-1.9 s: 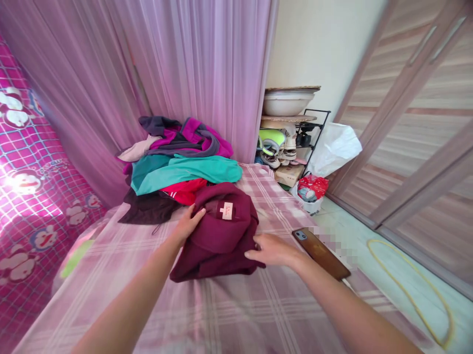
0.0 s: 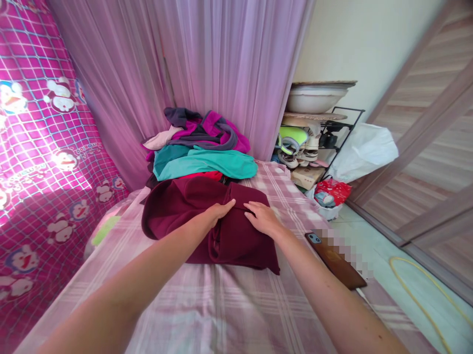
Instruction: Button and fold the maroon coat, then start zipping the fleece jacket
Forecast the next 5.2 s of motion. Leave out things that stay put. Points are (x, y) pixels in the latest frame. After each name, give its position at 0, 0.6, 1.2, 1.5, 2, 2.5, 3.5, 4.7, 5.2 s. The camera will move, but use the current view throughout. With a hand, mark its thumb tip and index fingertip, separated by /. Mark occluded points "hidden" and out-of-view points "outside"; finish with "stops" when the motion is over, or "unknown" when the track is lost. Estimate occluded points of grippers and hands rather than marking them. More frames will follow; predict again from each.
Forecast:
maroon coat: (211, 224) (222, 221) (218, 220) (214, 220) (212, 222) (213, 226) (214, 222) (188, 218) (184, 219)
left hand: (236, 199)/(229, 205) (291, 199)/(280, 188) (260, 200)/(251, 194) (249, 207)/(240, 201) (237, 200)/(234, 199) (229, 204)/(228, 200) (260, 205)/(241, 198) unknown
right hand: (246, 212)/(243, 204) (296, 200)/(289, 193) (282, 202)/(277, 196) (253, 206)/(253, 198) (257, 207)/(255, 199) (245, 214)/(245, 205) (260, 213)/(256, 205) (227, 202)/(227, 209) (217, 206)/(217, 212)

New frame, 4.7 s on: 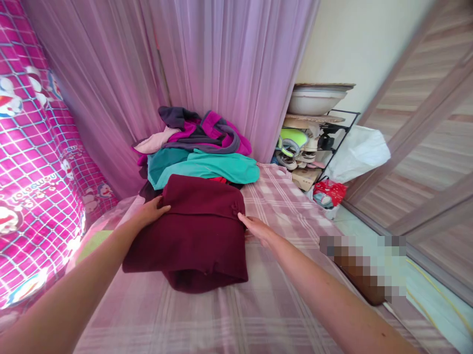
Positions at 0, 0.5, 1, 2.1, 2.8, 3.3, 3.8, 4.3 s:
maroon coat: (194, 232) (188, 234) (190, 236) (191, 234) (206, 240) (208, 241) (239, 190) (271, 234)
right hand: (237, 212)/(236, 219) (227, 217)/(225, 223) (225, 218)/(225, 218) (227, 224)/(232, 213) (239, 255)/(235, 242) (236, 266)/(229, 254) (294, 183)/(289, 172) (333, 253)/(308, 243)

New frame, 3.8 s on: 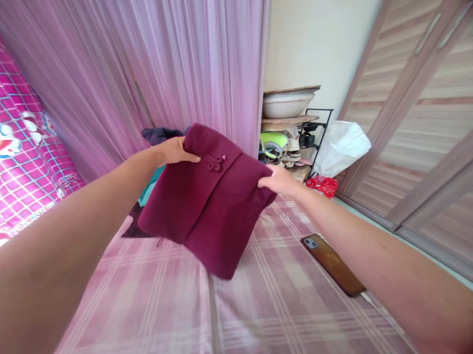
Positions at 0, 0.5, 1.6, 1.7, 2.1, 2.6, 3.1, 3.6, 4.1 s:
maroon coat: (208, 200) (247, 238) (256, 248) (255, 242) stops
left hand: (200, 160)/(199, 150) (219, 270)/(230, 267) (213, 214)/(212, 218) (213, 214)/(209, 217) (212, 221)/(210, 215) (248, 227)/(243, 209) (266, 263)/(261, 239) (264, 261)/(259, 238) (262, 261)/(257, 238)
right hand: (257, 186)/(253, 177) (307, 249)/(284, 242) (276, 202)/(276, 203) unknown

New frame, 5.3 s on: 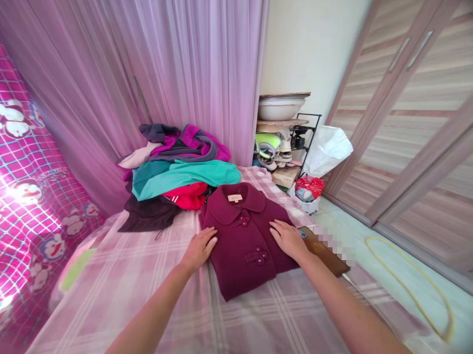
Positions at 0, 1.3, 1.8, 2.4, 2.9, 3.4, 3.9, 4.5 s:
maroon coat: (247, 236) (251, 234) (250, 233) (248, 230) (255, 210) (271, 143) (261, 187) (261, 188)
left hand: (216, 238)/(218, 232) (220, 253)/(221, 259) (221, 251)/(217, 249) (223, 238)/(217, 229) (234, 212)/(234, 197) (249, 154)/(246, 142) (240, 193)/(238, 191) (202, 176)/(209, 159)
right hand: (272, 228)/(269, 223) (288, 232)/(294, 228) (285, 234)/(284, 234) (281, 229)/(286, 227) (285, 206)/(287, 202) (300, 150)/(306, 150) (286, 189)/(295, 186) (264, 190)/(262, 187)

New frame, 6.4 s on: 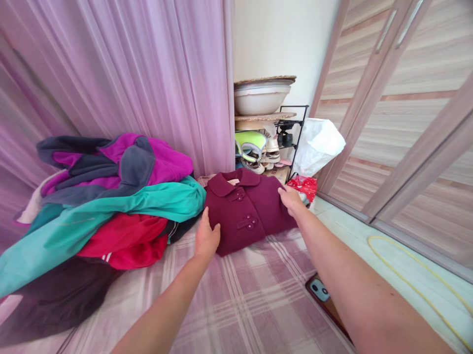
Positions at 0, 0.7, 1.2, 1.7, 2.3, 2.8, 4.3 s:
maroon coat: (247, 208) (244, 211) (253, 221) stops
magenta and grey fleece jacket: (118, 167) (118, 167) (118, 167) (118, 167) (116, 168) (41, 250) (154, 275)
teal garment: (103, 218) (103, 218) (102, 221) (104, 225) (41, 227) stops
red garment with white stripes: (129, 240) (129, 240) (129, 240) (134, 251) (92, 174) stops
left hand: (220, 226)/(210, 207) (239, 231)/(229, 215) (169, 211)/(173, 195) (147, 225)/(154, 222) (122, 168)/(127, 158) outside/(107, 335) (59, 307)/(54, 267)
right hand: (278, 193)/(275, 190) (243, 201)/(247, 194) (241, 212)/(240, 205) (242, 213)/(241, 206) (241, 214)/(242, 205) (167, 231)/(174, 205) (170, 230)/(174, 207)

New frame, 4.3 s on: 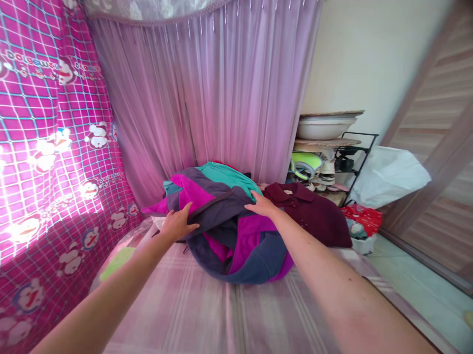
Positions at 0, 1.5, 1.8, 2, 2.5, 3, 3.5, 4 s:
magenta and grey fleece jacket: (233, 228) (225, 223) (232, 211) (242, 208) (243, 229) (243, 225) (242, 223) (241, 228)
left hand: (195, 223)/(193, 205) (149, 190)/(151, 191) (138, 167)/(132, 161) (148, 152)/(141, 138) (189, 200)/(184, 192) (196, 271)/(202, 258) (205, 249)/(207, 247) (200, 238)/(197, 232)
right hand: (246, 205)/(247, 193) (269, 173)/(271, 177) (296, 149)/(297, 152) (306, 132)/(310, 135) (283, 189)/(283, 182) (296, 260)/(286, 243) (330, 247)/(315, 236) (279, 281)/(268, 273)

